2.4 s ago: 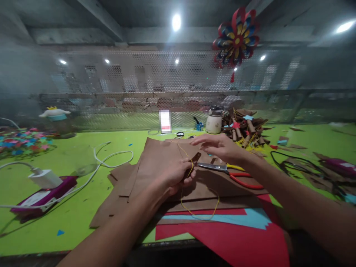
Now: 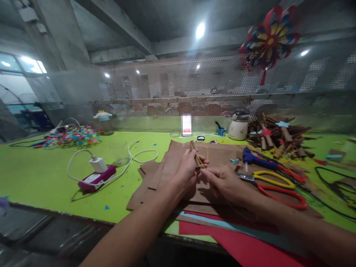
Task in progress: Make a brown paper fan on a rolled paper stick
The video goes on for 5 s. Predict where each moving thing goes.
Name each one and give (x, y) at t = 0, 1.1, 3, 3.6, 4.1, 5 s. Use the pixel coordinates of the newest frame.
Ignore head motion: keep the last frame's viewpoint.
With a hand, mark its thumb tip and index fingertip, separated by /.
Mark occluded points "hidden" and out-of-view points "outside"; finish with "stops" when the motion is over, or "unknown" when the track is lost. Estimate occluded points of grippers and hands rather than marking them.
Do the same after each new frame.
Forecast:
folded brown paper strip: (196, 156) (212, 157) (187, 145) (196, 150) (203, 154) (217, 161)
yellow string: (203, 168) (237, 198) (191, 199) (200, 197) (203, 200) (206, 206)
blue hot glue gun: (256, 159) (256, 159) (256, 159) (256, 159) (250, 155) (255, 150)
left hand: (197, 151)/(198, 150) (216, 153)/(222, 157) (189, 144)/(193, 144) (202, 154)/(201, 151) (209, 158)/(208, 156) (222, 164)/(222, 162)
right hand: (202, 172)/(209, 189) (223, 155)/(214, 140) outside (276, 145)/(278, 152) (256, 161)/(254, 156) (259, 154)/(251, 165)

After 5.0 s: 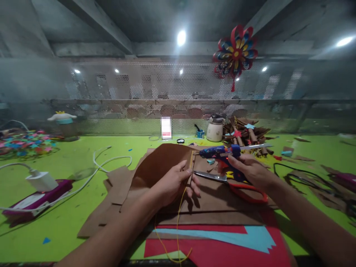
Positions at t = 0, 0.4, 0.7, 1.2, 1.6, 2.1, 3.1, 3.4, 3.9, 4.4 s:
blue hot glue gun: (224, 154) (224, 152) (223, 152) (225, 153) (224, 159) (218, 166) (228, 158) (225, 160) stops
right hand: (227, 158)/(222, 169) (229, 156)/(226, 168) (229, 157)/(226, 168) (230, 158)/(228, 170) (226, 167)/(223, 167) (223, 176)/(217, 168) (229, 167)/(222, 158) (227, 169)/(221, 162) (227, 169)/(225, 166) (228, 172)/(228, 172)

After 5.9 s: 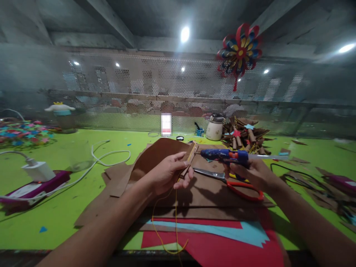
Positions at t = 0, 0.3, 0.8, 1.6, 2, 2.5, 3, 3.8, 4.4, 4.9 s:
blue hot glue gun: (227, 156) (224, 161) (225, 160) (228, 153) (226, 154) (230, 149) (229, 149) (231, 148) (219, 154) (222, 157)
left hand: (191, 164)/(196, 160) (191, 163)/(196, 160) (190, 163)/(195, 159) (191, 165)/(196, 157) (191, 164)/(198, 155) (192, 163)/(196, 158) (192, 163)/(199, 154) (193, 164)/(201, 155) (193, 166)/(198, 160) (193, 169)/(201, 160)
right hand: (229, 167)/(228, 176) (228, 171)/(228, 181) (229, 170)/(228, 180) (231, 162)/(228, 170) (230, 163)/(225, 171) (234, 156)/(225, 160) (233, 157)/(224, 160) (233, 155)/(227, 160) (217, 159)/(216, 154) (201, 143)/(198, 146)

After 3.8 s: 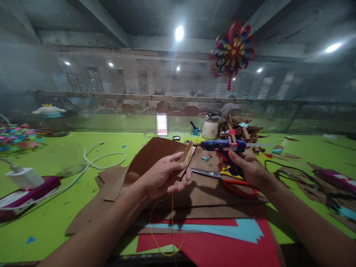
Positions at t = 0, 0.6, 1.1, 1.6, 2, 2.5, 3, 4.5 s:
folded brown paper strip: (185, 159) (187, 160) (185, 159) (189, 163) (188, 165) (187, 168) stops
blue hot glue gun: (225, 147) (214, 153) (203, 155) stops
left hand: (188, 164)/(196, 155) (188, 167)/(194, 160) (188, 170)/(197, 160) (190, 174)/(194, 173) (189, 177)/(195, 169) (192, 163)/(193, 168) (192, 163)/(194, 170) (192, 166)/(191, 172)
right hand: (228, 154)/(222, 159) (212, 158)/(211, 153) (197, 143)/(193, 145) (186, 158)/(189, 147) (189, 159)/(191, 149) (190, 157)/(191, 149) (192, 154)/(192, 149) (192, 158)/(192, 152)

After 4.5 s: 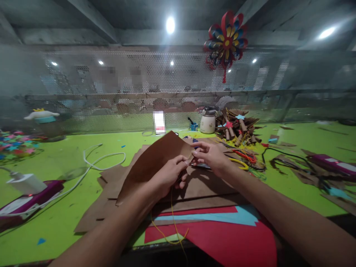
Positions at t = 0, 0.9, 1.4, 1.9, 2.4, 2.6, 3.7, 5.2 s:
folded brown paper strip: (189, 162) (185, 166) (170, 156) (177, 156) (168, 151) (166, 150) (172, 154) (175, 159)
yellow string: (172, 211) (178, 212) (176, 206) (181, 203) (178, 205) (179, 204) (182, 200) (181, 203)
left hand: (192, 161)/(191, 166) (191, 159)/(193, 164) (172, 146)/(177, 148) (179, 150)/(183, 151) (169, 145)/(172, 149) (167, 145)/(169, 149) (174, 150)/(174, 166) (176, 155)/(178, 161)
right hand: (191, 153)/(191, 147) (189, 144)/(184, 144) (173, 168)/(178, 171) (180, 163)/(185, 165) (174, 177)/(180, 179) (174, 181)/(180, 182) (218, 142)/(221, 148) (207, 162)/(205, 171)

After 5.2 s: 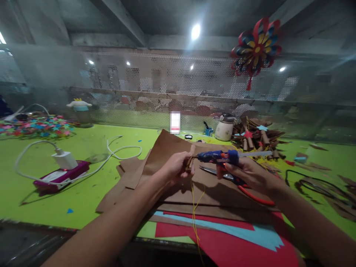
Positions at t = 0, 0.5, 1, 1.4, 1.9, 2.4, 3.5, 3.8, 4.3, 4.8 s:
blue hot glue gun: (221, 158) (221, 159) (222, 161) (224, 157) (224, 159) (225, 162) (225, 159) (224, 163) (225, 165) (227, 165)
right hand: (226, 167)/(222, 177) (227, 170)/(224, 179) (229, 172)/(226, 181) (229, 166)/(228, 179) (229, 168)/(230, 181) (231, 171)/(231, 184) (230, 168)/(231, 181) (230, 172)/(229, 185) (231, 175)/(227, 183) (233, 175)/(230, 184)

